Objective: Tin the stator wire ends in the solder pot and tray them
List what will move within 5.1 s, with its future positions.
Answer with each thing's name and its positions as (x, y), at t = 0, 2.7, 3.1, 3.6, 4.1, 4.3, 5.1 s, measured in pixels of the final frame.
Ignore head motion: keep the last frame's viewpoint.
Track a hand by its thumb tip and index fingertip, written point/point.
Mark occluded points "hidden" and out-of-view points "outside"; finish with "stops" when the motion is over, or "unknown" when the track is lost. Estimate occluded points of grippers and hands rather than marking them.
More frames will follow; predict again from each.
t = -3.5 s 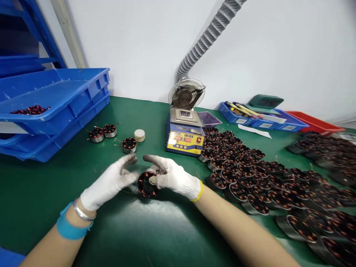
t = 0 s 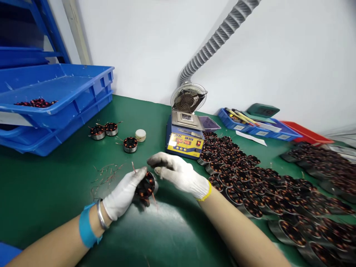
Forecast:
copper-wound stator: (146, 185) (153, 192) (148, 179) (135, 169) (139, 171) (142, 174) (155, 205)
right hand: (155, 171)/(150, 166) (170, 184)/(165, 186) (173, 165)/(172, 168) (148, 172)/(146, 170) (152, 173)/(149, 176) (154, 172)/(150, 172) (164, 203)/(164, 202)

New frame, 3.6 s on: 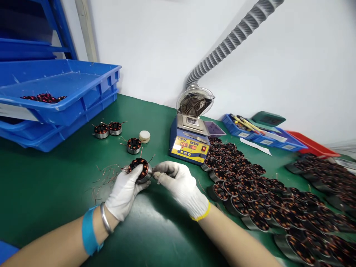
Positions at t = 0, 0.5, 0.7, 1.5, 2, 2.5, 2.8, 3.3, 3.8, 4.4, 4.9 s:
copper-wound stator: (140, 171) (144, 174) (146, 177) (162, 211) (179, 209) (170, 193) (179, 225) (161, 202) (142, 179) (144, 192) (155, 172)
left hand: (144, 164)/(143, 165) (143, 168)/(147, 168) (147, 171)/(151, 171) (155, 185)/(151, 196) unknown
right hand: (153, 175)/(150, 173) (158, 177)/(155, 179) (159, 175)/(156, 176) (172, 211)/(172, 209) (187, 199)/(183, 200) (191, 193)/(190, 199) (186, 196)/(188, 203) (211, 150)/(209, 154) (136, 200)/(147, 160) (141, 211)/(141, 179) (153, 184)/(158, 160)

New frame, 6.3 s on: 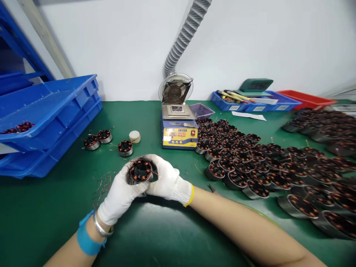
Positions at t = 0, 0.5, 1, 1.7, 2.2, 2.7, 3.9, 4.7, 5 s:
copper-wound stator: (141, 173) (135, 171) (152, 154) (172, 134) (172, 134) (173, 154) (157, 174) (156, 177) (164, 162)
small flux jar: (135, 139) (135, 139) (137, 137) (160, 178) (147, 169) (155, 182) (151, 185) (152, 185) (153, 181)
white jar lid: (134, 134) (134, 134) (137, 133) (158, 174) (141, 167) hidden hidden hidden hidden
left hand: (149, 179)/(139, 159) (145, 178)/(128, 156) (142, 142)/(131, 127) (164, 188)/(156, 176) (153, 176)/(145, 157) (154, 186)/(153, 180) (156, 187)/(145, 160) (157, 186)/(146, 160) (160, 190)/(141, 158)
right hand: (140, 187)/(141, 158) (139, 170)/(137, 165) unknown

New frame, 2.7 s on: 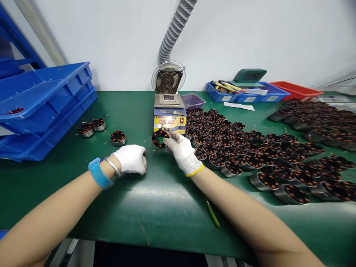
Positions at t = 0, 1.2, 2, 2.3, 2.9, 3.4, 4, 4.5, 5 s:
copper-wound stator: (161, 139) (146, 156) (145, 158) (152, 145) (138, 167) (147, 150) (154, 140) (179, 73) (170, 83)
left hand: (142, 166)/(142, 162) (145, 168)/(136, 145) (146, 167)/(137, 145) (148, 170)/(132, 143) (142, 174)/(140, 150) (123, 162)/(126, 140) (123, 157)/(123, 139) (119, 154)/(121, 138) (119, 155)/(121, 139)
right hand: (163, 139)/(163, 134) (146, 164)/(147, 147) (147, 164)/(145, 148) (150, 147)/(156, 134) (138, 161)/(139, 152) (145, 156)/(150, 141) (152, 142)/(157, 135) (175, 74)/(182, 72) (170, 87)/(176, 85)

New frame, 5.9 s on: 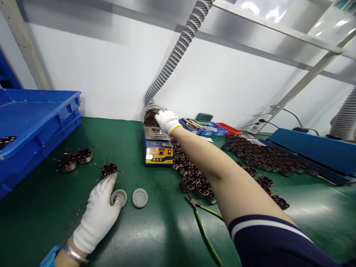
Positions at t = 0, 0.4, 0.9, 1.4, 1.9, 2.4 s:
copper-wound stator: (157, 116) (157, 118) (150, 145) (119, 191) (112, 195) (114, 196)
left hand: (114, 193)/(116, 175) (115, 193)/(117, 175) (122, 191)/(114, 171) (132, 196)/(119, 177) (111, 183)/(114, 186) (113, 188)/(120, 186)
right hand: (159, 120)/(158, 118) (157, 123)/(157, 120) (151, 140)/(150, 144) (125, 178)/(128, 195) (186, 220)/(185, 195) (207, 238)/(210, 209)

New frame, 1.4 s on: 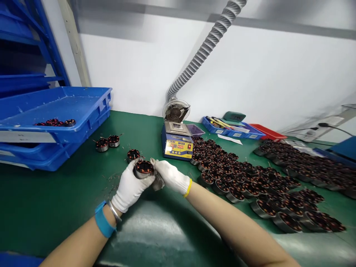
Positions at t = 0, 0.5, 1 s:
left hand: (155, 174)/(144, 160) (139, 162)/(140, 165) (139, 166)/(144, 166)
right hand: (150, 161)/(150, 175) (203, 208)/(204, 188) (224, 232)/(230, 208)

